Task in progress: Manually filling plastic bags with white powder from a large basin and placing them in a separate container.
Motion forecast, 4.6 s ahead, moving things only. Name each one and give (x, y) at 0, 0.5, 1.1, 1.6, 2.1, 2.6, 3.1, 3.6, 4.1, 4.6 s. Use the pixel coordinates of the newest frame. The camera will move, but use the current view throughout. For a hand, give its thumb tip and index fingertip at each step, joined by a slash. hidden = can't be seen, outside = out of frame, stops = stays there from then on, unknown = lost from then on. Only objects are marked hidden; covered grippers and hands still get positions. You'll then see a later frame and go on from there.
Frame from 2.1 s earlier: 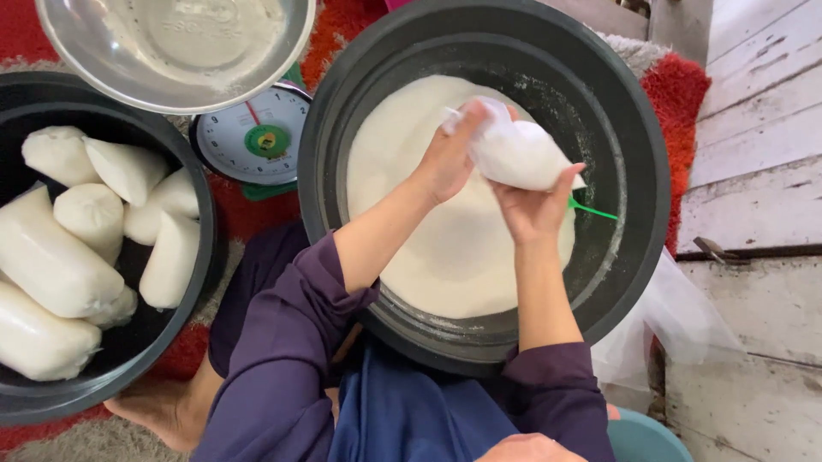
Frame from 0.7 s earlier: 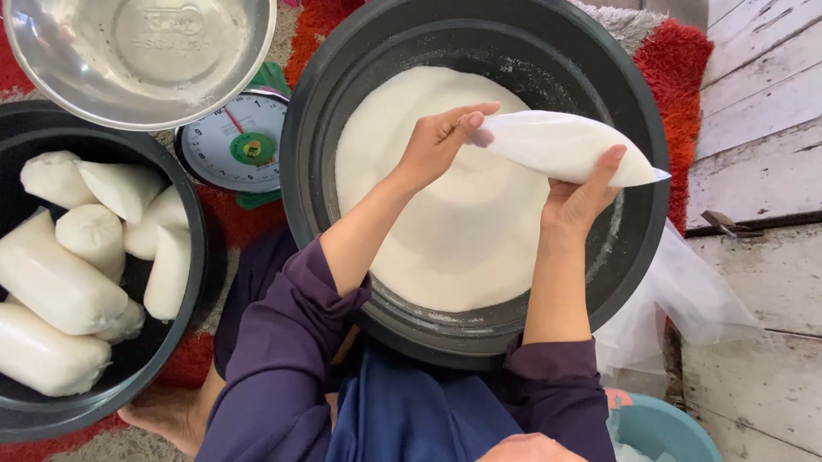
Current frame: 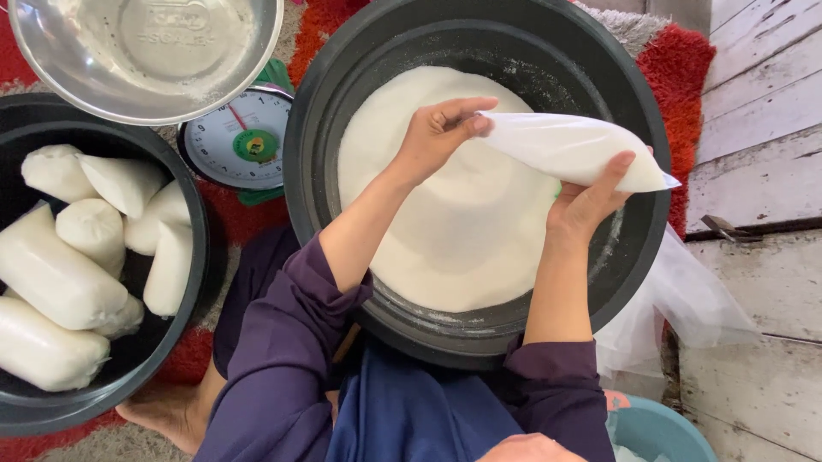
clear plastic powder bag: (573, 149) (577, 155) (568, 157) (573, 157) (572, 159) (570, 162) stops
left hand: (485, 121)/(492, 102) (489, 134)/(495, 122) (489, 137)/(494, 127) stops
right hand: (641, 148)/(638, 147) (646, 148)/(644, 146) (632, 142)/(630, 148) (638, 143)/(642, 149) (641, 141)/(646, 147) (643, 143)/(645, 145) (642, 146)/(644, 147) (647, 148)/(645, 145) (644, 163)/(634, 145) (647, 167)/(646, 153)

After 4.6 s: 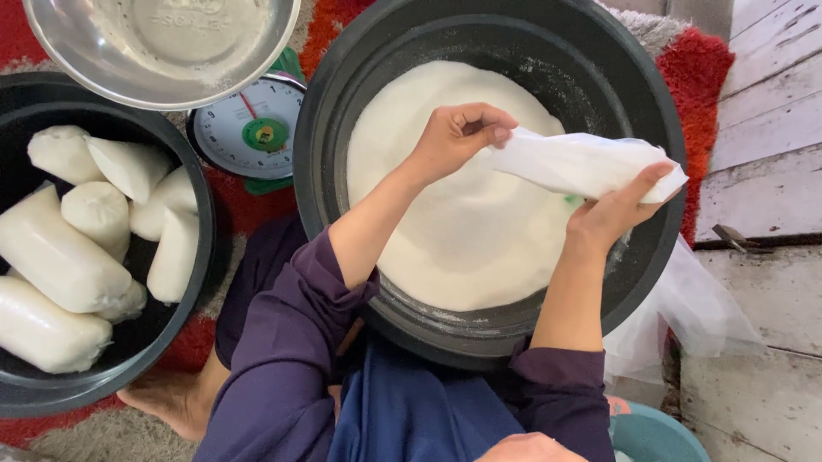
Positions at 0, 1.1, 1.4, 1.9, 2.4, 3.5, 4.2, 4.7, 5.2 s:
clear plastic powder bag: (584, 166) (589, 163) (591, 165) (584, 164) (563, 154) (560, 144) (545, 150) (581, 158) (550, 124)
left hand: (503, 137)/(512, 129) (500, 135)/(509, 127) (496, 137)/(505, 128) (484, 144)/(496, 136) (465, 141)/(478, 129) (488, 114)/(475, 85) (472, 111)/(475, 84) (509, 147)/(504, 101) (485, 94)/(474, 65)
right hand: (670, 173)/(668, 158) (677, 184)/(666, 157) (672, 189)/(671, 156) (633, 177)/(678, 148) (661, 180)/(663, 128) (642, 153)/(630, 162) (617, 149)/(613, 172) (680, 158)/(693, 162) (601, 163)/(630, 132)

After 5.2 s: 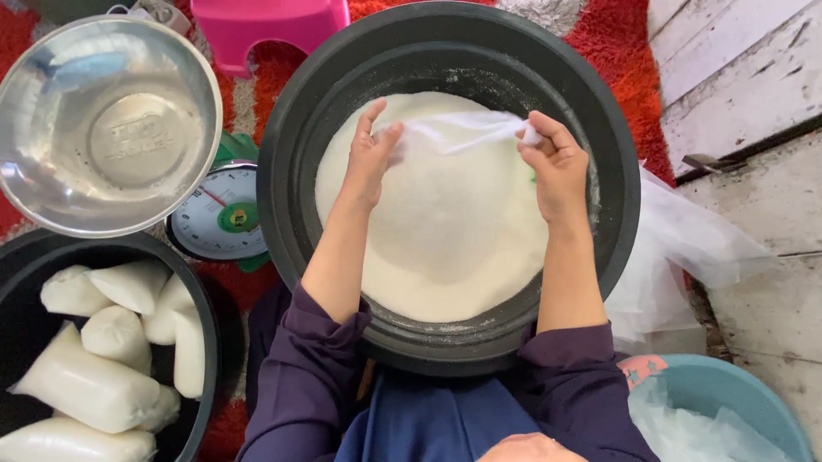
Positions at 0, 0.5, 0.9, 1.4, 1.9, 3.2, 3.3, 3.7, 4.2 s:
clear plastic powder bag: (462, 132) (476, 152) (490, 160) (480, 142) (485, 145) (491, 168) (485, 172) (670, 146) hidden
left hand: (398, 126)/(383, 104) (414, 143)/(393, 103) (422, 143)/(413, 110) (423, 155)/(405, 119) (414, 144)/(404, 113) (386, 132)/(385, 115) (386, 131)/(387, 117) (388, 130)/(386, 114) (367, 134)/(362, 116)
right hand: (519, 151)/(532, 117) (554, 129)/(544, 145) (562, 136)/(569, 116) (529, 148)/(559, 110) (568, 133)/(564, 127) (574, 137)/(565, 144) (544, 141)/(541, 142) (742, 201)/(743, 193) (716, 271)/(736, 284)

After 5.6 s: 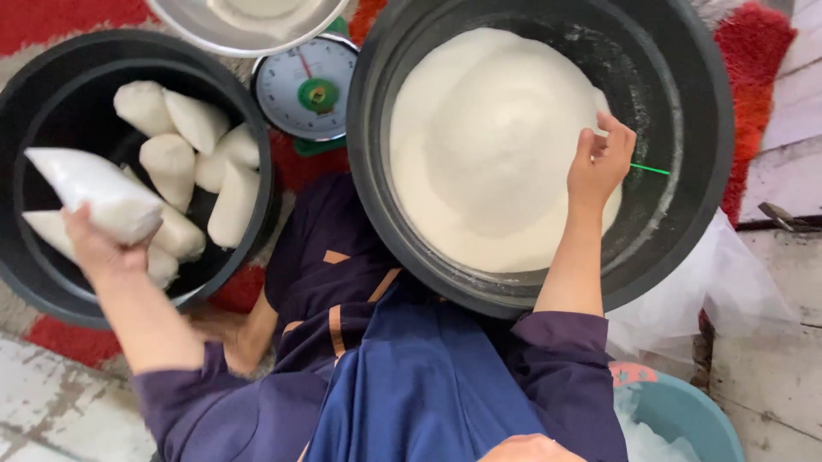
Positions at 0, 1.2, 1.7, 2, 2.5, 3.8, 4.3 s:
clear plastic powder bag: (98, 193) (584, 126) (592, 117) (598, 107) (584, 103) (585, 105) (604, 112)
left hand: (79, 204)/(92, 190) (569, 118)/(562, 94) (581, 134)/(583, 116) (593, 108)/(587, 107) (576, 77)/(570, 91) (567, 109)/(572, 98) (583, 113)/(587, 115)
right hand: (587, 136)/(599, 115) (519, 163)/(569, 126) (530, 155)/(589, 112) (533, 147)/(597, 104) (537, 133)/(611, 90) (565, 137)/(594, 98) (591, 124)/(597, 109)

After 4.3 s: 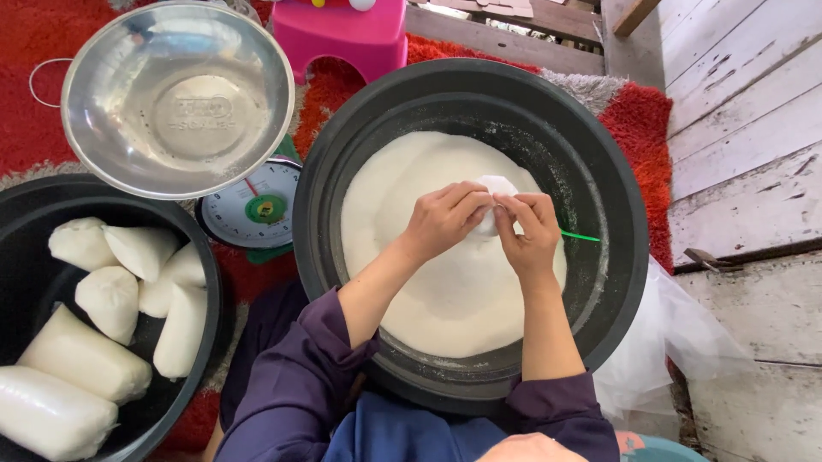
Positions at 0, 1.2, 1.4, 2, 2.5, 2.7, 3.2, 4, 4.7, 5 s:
clear plastic powder bag: (492, 203) (497, 202) (496, 204) (495, 205) (494, 202) (494, 202) (491, 200) (480, 204) (469, 208) (470, 206)
left hand: (484, 200)/(488, 201) (488, 203)/(488, 203) (490, 205)/(488, 204) (494, 204)/(492, 202) (485, 202)/(486, 202) (487, 205)/(490, 204) (484, 200)/(493, 188) (470, 190)/(483, 180) (462, 171)/(467, 171) (468, 178)/(475, 163)
right hand: (495, 204)/(496, 193) (503, 201)/(502, 203) (507, 199)/(507, 203) (507, 198)/(504, 199) (495, 202)/(498, 197) (514, 195)/(513, 195) (482, 202)/(508, 202) (470, 209)/(492, 195) (497, 211)/(509, 189) (494, 201)/(501, 199)

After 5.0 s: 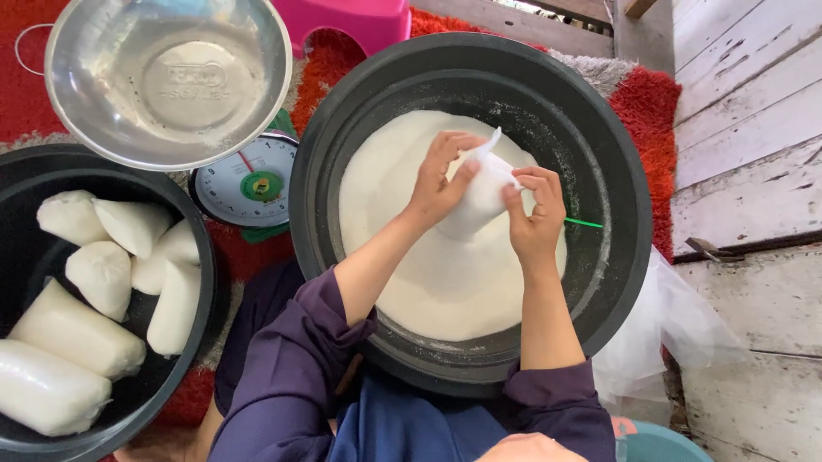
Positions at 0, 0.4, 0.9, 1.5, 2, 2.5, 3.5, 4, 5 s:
clear plastic powder bag: (478, 190) (494, 192) (494, 192) (490, 189) (507, 188) (509, 188) (490, 196) stops
left hand: (477, 160)/(485, 144) (512, 218)/(509, 160) (510, 216)/(502, 158) (513, 214)/(503, 161) (517, 215)/(509, 156) (516, 216)/(504, 157) (510, 155)/(509, 149) (501, 161)/(499, 187) (495, 162)/(496, 161)
right hand: (503, 185)/(510, 183) (550, 200)/(553, 191) (562, 191)/(542, 193) (491, 172)/(515, 171) (587, 170)/(585, 158) (577, 190)/(618, 156) (543, 178)/(540, 191) (536, 185)/(540, 179) (556, 178)/(550, 197)

